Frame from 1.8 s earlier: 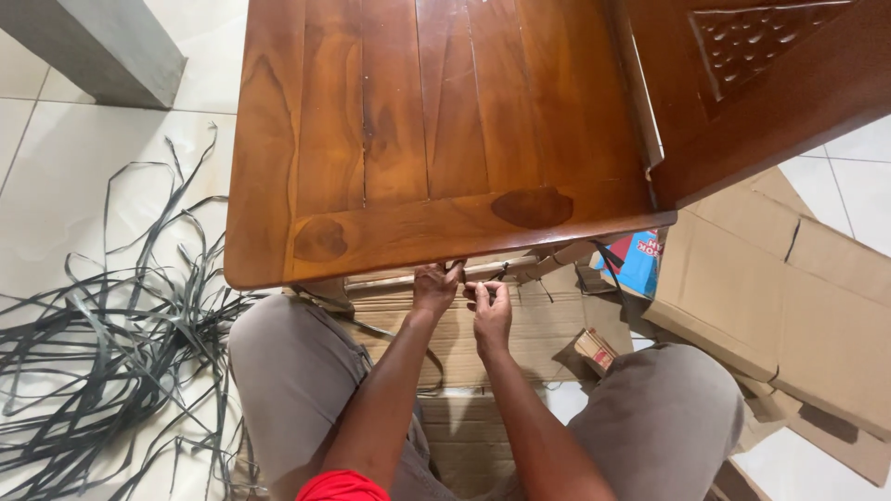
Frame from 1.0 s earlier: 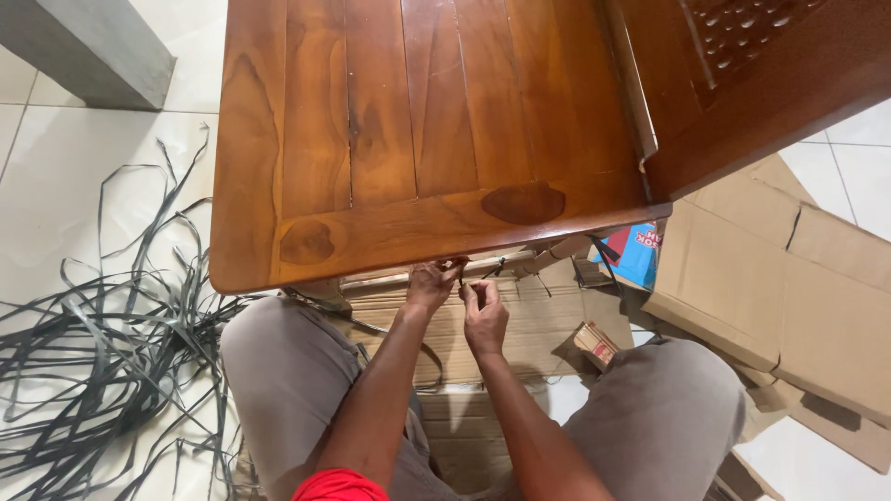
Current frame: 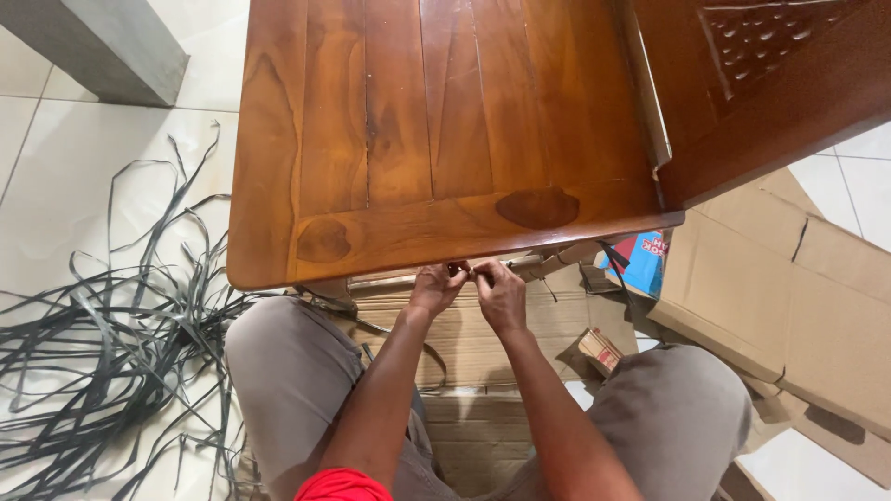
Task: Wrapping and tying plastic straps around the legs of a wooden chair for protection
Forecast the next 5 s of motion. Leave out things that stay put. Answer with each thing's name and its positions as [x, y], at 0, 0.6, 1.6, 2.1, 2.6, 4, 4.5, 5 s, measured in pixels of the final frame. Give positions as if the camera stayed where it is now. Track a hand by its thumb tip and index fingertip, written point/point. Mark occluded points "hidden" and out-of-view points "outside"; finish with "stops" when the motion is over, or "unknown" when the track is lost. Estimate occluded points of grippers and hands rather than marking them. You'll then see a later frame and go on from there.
left hand: [476, 272]/[465, 275] [474, 273]/[463, 280] [481, 276]/[468, 273] [480, 273]/[467, 273] [473, 263]/[460, 273] [471, 265]/[459, 272] [433, 262]/[432, 258] [433, 264]/[430, 266]
right hand: [476, 275]/[475, 274] [474, 275]/[475, 272] [482, 268]/[478, 271] [481, 268]/[480, 270] [474, 273]/[475, 274] [471, 283]/[473, 292] [471, 283]/[470, 294] [470, 287]/[466, 299]

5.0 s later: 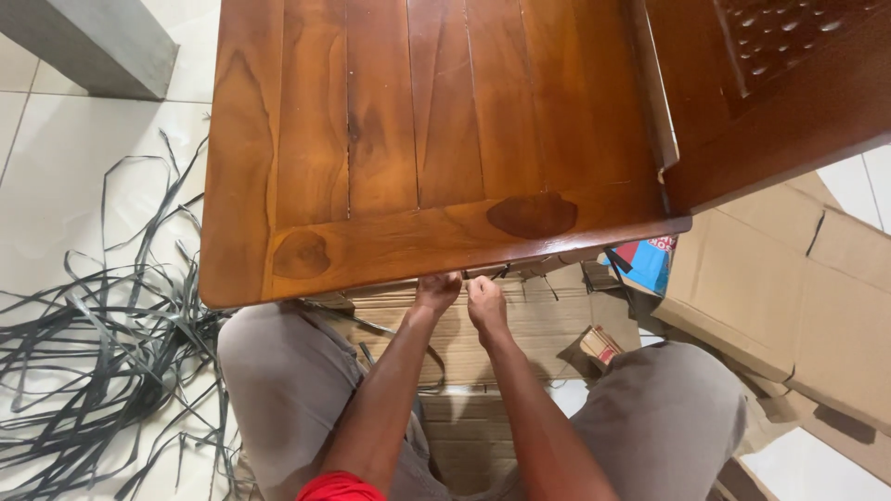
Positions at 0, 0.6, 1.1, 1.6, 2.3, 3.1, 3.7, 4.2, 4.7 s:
left hand: [434, 260]/[430, 262] [449, 262]/[446, 266] [460, 266]/[453, 271] [473, 262]/[459, 266] [464, 275]/[458, 275] [476, 268]/[465, 269] [473, 271]/[458, 282] [461, 268]/[452, 271] [468, 270]/[465, 267]
right hand: [470, 285]/[466, 297] [469, 281]/[473, 279] [473, 276]/[473, 269] [471, 272]/[468, 266] [476, 272]/[473, 270] [476, 271]/[481, 272] [474, 271]/[475, 273] stops

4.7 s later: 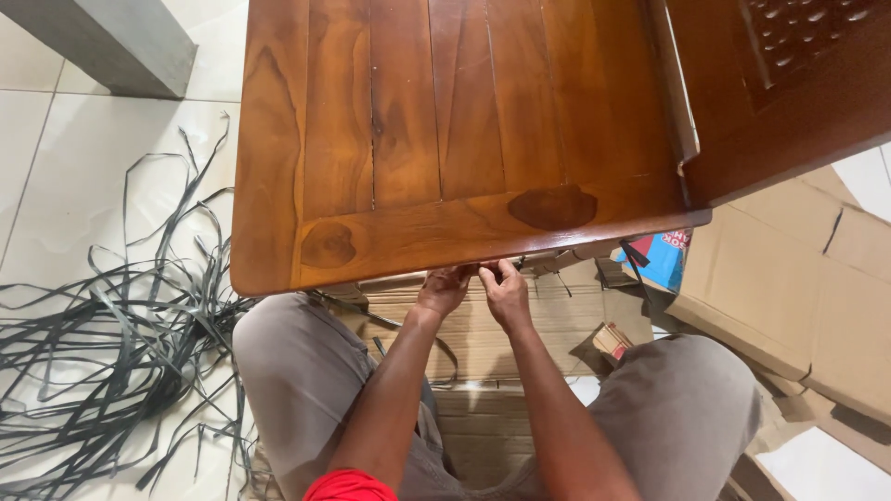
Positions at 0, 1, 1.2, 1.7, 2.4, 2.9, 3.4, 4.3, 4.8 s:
left hand: [476, 269]/[473, 266] [472, 271]/[474, 270] [471, 272]/[471, 272] [474, 267]/[469, 277] [477, 267]/[471, 273] [471, 266]/[472, 264] [470, 272]/[470, 251] [451, 278]/[440, 269] [447, 282]/[443, 264]
right hand: [481, 271]/[480, 269] [478, 273]/[477, 267] [476, 273]/[476, 267] [476, 275]/[477, 277] [477, 283]/[478, 286] [479, 289]/[480, 293] [479, 309]/[481, 313] [486, 329]/[488, 332] [508, 332]/[509, 331]

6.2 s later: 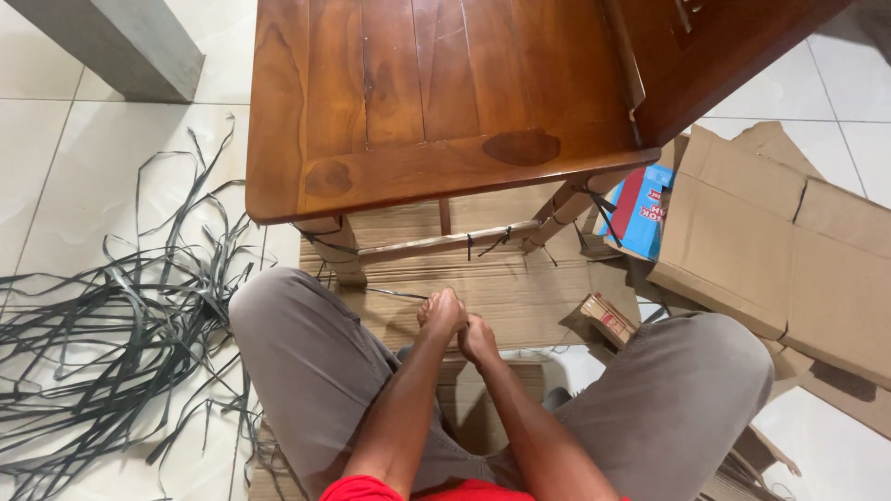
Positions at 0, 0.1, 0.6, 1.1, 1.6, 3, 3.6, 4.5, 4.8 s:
long black plastic strap: [418, 296] [422, 292] [443, 289] [452, 283] [453, 268] [459, 271] [442, 309] [382, 318] [384, 317]
left hand: [455, 303]/[453, 306] [455, 305]/[451, 307] [454, 299]/[457, 300] [460, 302]/[452, 304] [460, 266]/[456, 273] [454, 263]/[456, 265] [392, 332]/[389, 327] [337, 356]/[336, 350] [368, 352]/[357, 336]
right hand: [461, 324]/[458, 324] [463, 321]/[455, 323] [454, 336]/[451, 339] [454, 336]/[457, 337] [457, 331]/[459, 330] [459, 343]/[457, 336] [421, 352]/[430, 342] [361, 409]/[359, 398] [359, 390]/[356, 382]

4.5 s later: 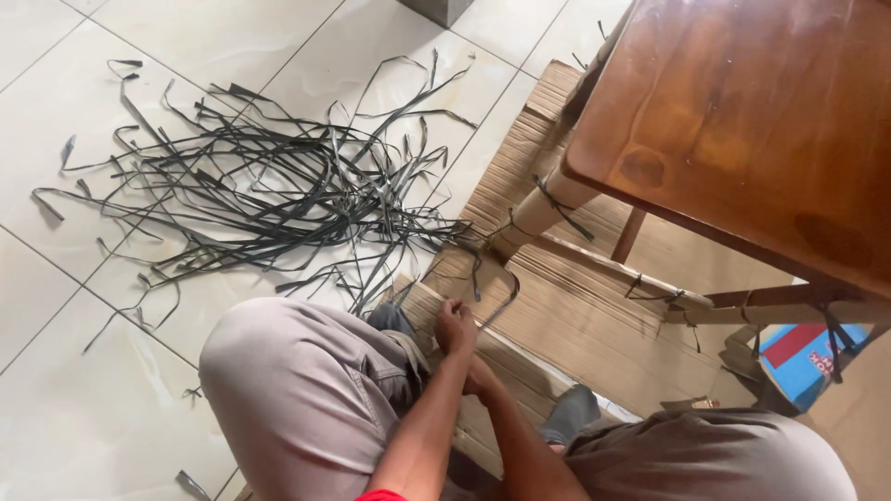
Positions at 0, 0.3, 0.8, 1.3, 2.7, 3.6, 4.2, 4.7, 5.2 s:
long black plastic strap: [510, 296] [520, 297] [528, 292] [520, 276] [507, 279] [509, 284] [507, 307] [543, 310] [579, 319]
left hand: [463, 306]/[462, 301] [499, 320]/[493, 300] [474, 302]/[471, 286] [505, 332]/[506, 326] [492, 286]/[493, 279] [482, 273]/[482, 275] [422, 266]/[428, 268] [520, 315]/[515, 309] [500, 307]/[493, 309]
right hand: [451, 363]/[452, 352] [465, 347]/[464, 338] [499, 324]/[499, 317] [500, 282]/[495, 291] [514, 281]/[509, 280] [505, 286]/[505, 289] [572, 281]/[564, 281] [639, 273]/[628, 277] [697, 277]/[686, 279]

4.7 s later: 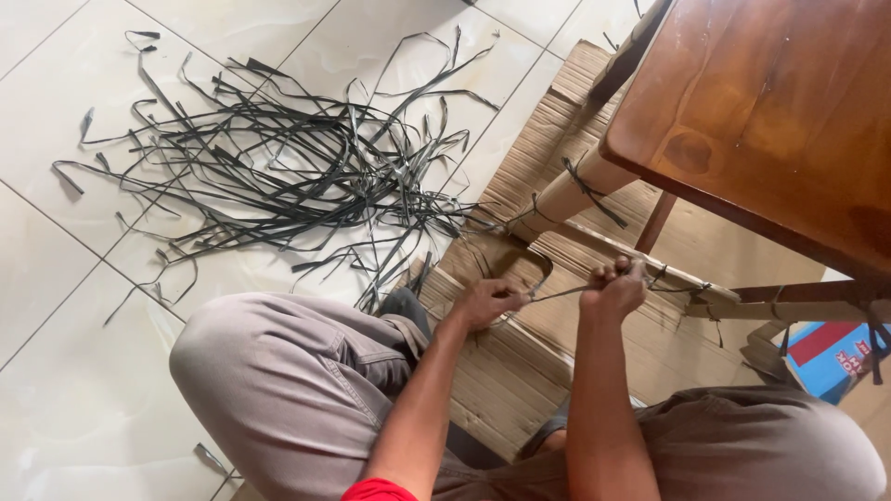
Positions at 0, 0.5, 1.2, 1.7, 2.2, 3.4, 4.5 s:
long black plastic strap: [546, 296] [582, 307] [611, 308] [590, 311] [546, 273] [557, 307] [571, 272]
left hand: [522, 301]/[517, 295] [502, 293]/[495, 295] [470, 303]/[465, 301] [426, 271]/[419, 277] [503, 270]/[492, 266] [582, 263]/[594, 233] [585, 255]/[564, 254]
right hand: [644, 261]/[633, 265] [704, 265]/[693, 268] [765, 273]/[760, 273] [653, 258]/[656, 250] [557, 283]/[555, 284] [550, 325]/[546, 332] [595, 249]/[592, 258]

